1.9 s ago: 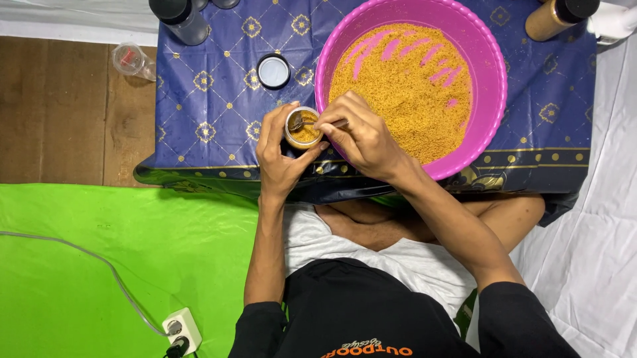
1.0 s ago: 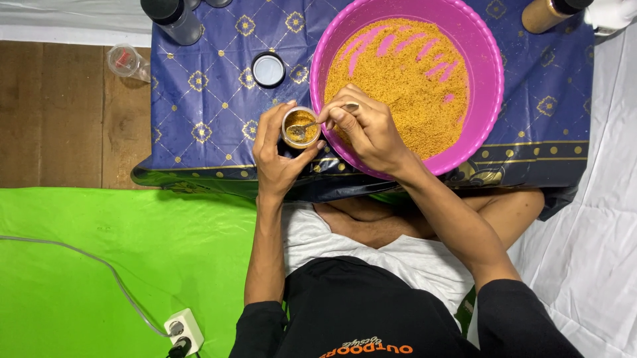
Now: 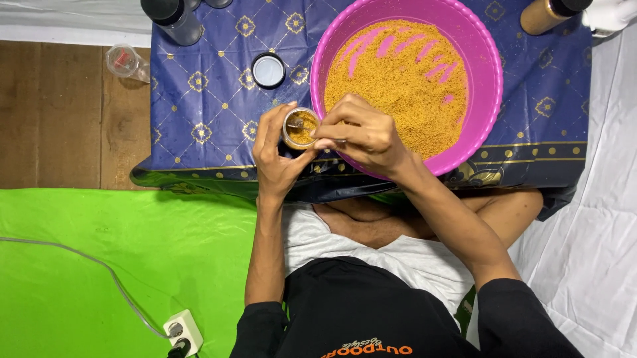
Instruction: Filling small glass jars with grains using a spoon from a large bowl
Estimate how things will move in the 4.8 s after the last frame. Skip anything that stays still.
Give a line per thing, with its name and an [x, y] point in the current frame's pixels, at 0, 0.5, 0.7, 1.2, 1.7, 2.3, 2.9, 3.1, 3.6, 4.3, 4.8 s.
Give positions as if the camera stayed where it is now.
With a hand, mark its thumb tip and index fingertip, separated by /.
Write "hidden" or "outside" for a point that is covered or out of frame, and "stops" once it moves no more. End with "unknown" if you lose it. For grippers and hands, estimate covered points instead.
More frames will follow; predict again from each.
right hand: [318, 143]/[311, 136] [323, 132]/[318, 131] [323, 131]/[318, 131] [317, 147]/[310, 142] [322, 130]/[319, 128] [320, 136]/[314, 132] [321, 132]/[315, 130] [318, 134]/[314, 131] [320, 131]/[313, 128] stops

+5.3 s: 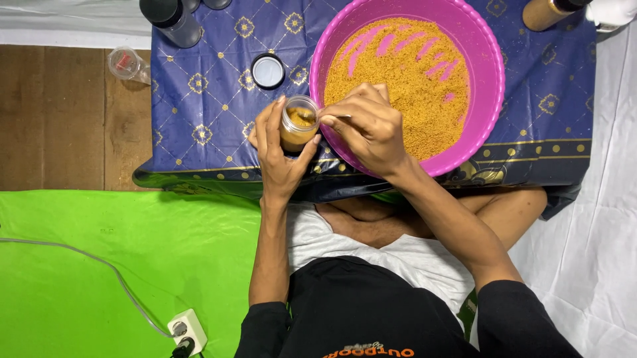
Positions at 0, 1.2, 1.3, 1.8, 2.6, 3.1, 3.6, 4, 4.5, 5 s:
small metal spoon: [318, 116] [318, 124] [312, 121] [307, 121] [300, 129] [301, 124] [302, 130] [304, 124] [307, 119] [301, 124]
right hand: [323, 118]/[319, 119] [317, 118]/[318, 123] [307, 112]/[314, 117] [313, 131]/[308, 126] [310, 143]/[304, 135] [307, 140]/[306, 132] [311, 143]/[309, 136] [310, 139]/[308, 130] [309, 127]/[310, 123] [307, 132]/[303, 130]

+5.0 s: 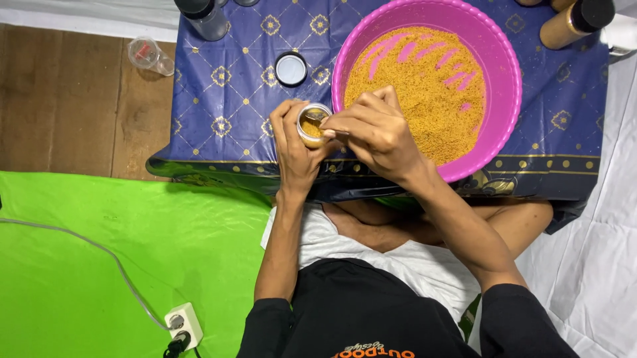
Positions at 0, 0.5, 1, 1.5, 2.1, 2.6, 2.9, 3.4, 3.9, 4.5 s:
small metal spoon: [323, 122] [326, 118] [327, 116] [324, 114] [325, 120] [324, 121] [325, 123] [316, 123] [312, 132] [314, 125]
left hand: [346, 136]/[308, 102] [340, 132]/[304, 102] [338, 129]/[299, 96] [333, 126]/[299, 99] [335, 136]/[304, 101] [336, 130]/[298, 98] [337, 129]/[298, 101] [339, 130]/[297, 100] [340, 136]/[298, 100] [336, 131]/[300, 98]
right hand: [330, 130]/[325, 128] [333, 125]/[326, 124] [329, 115]/[326, 115] [325, 124]/[321, 124] [330, 125]/[325, 124] [328, 130]/[322, 126] [327, 130]/[323, 126] [324, 134]/[313, 128] [322, 143]/[312, 137] [320, 138]/[312, 131]

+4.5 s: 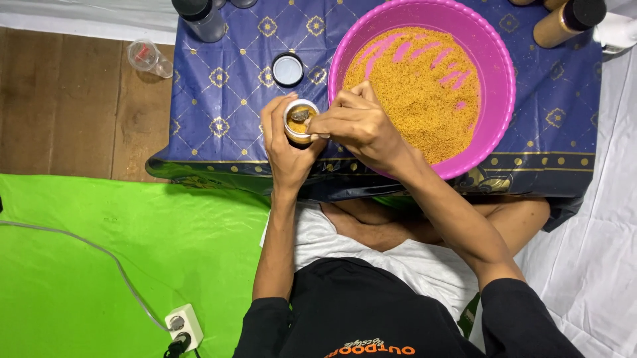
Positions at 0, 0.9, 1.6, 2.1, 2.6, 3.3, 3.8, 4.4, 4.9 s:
small metal spoon: [311, 123] [309, 124] [308, 124] [310, 122] [315, 109] stops
left hand: [333, 130]/[296, 97] [327, 136]/[293, 103] [324, 139]/[290, 96] [325, 134]/[298, 95] [318, 140]/[299, 85] [323, 130]/[302, 90] [319, 130]/[304, 88] [317, 135]/[312, 92] [321, 132]/[311, 84]
right hand: [317, 136]/[309, 129] [323, 136]/[311, 132] [320, 139]/[309, 131] [320, 136]/[311, 129] [317, 125]/[312, 115] [326, 128]/[315, 122] [321, 126]/[317, 124] [326, 119]/[321, 118] [325, 125]/[316, 120]

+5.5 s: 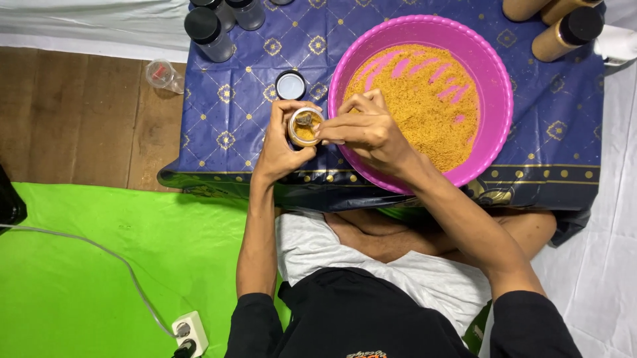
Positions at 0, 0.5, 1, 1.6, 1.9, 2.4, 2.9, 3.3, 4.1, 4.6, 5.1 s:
small metal spoon: [316, 128] [318, 126] [321, 131] [324, 125] [321, 125] [321, 125] [317, 129] [315, 131] [325, 119] stops
left hand: [312, 149]/[301, 108] [324, 148]/[318, 110] [324, 151]/[324, 109] [327, 143]/[318, 101] [324, 147]/[317, 105] [325, 145]/[317, 102] [319, 148]/[317, 102] [321, 148]/[317, 102] [328, 144]/[311, 97] [330, 144]/[313, 97] [332, 149]/[312, 98]
right hand: [326, 141]/[317, 137] [326, 136]/[321, 136] [327, 139]/[321, 138] [326, 137]/[324, 133] [329, 139]/[321, 133] [326, 140]/[319, 133] [325, 145]/[316, 138] [325, 146]/[316, 139] [329, 127]/[325, 125] stops

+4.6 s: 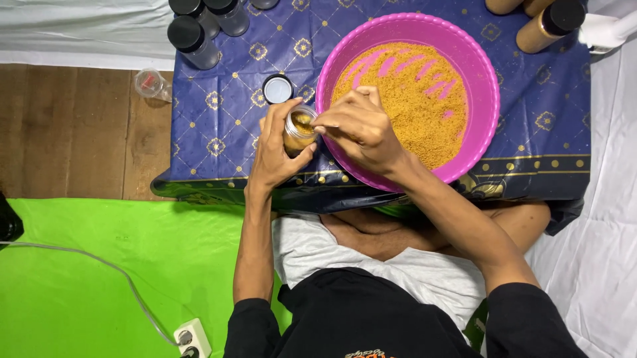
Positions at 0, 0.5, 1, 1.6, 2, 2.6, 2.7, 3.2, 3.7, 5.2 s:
small metal spoon: [315, 124] [312, 125] [307, 132] [317, 122] [312, 128] [305, 131] [304, 133] [313, 131] [313, 129] [312, 137]
left hand: [321, 145]/[301, 99] [322, 151]/[299, 101] [316, 159]/[304, 109] [319, 151]/[301, 108] [325, 147]/[304, 104] [323, 145]/[298, 105] [320, 144]/[297, 102] [318, 151]/[300, 103] [324, 150]/[300, 101] [318, 146]/[290, 102]
right hand: [316, 128]/[312, 128] [319, 129]/[313, 130] [314, 134]/[306, 131] [316, 124]/[312, 115] [314, 131]/[312, 129] [314, 139]/[307, 138] [312, 143]/[306, 140] [313, 136]/[311, 132] [316, 135]/[311, 133] [314, 145]/[312, 140]

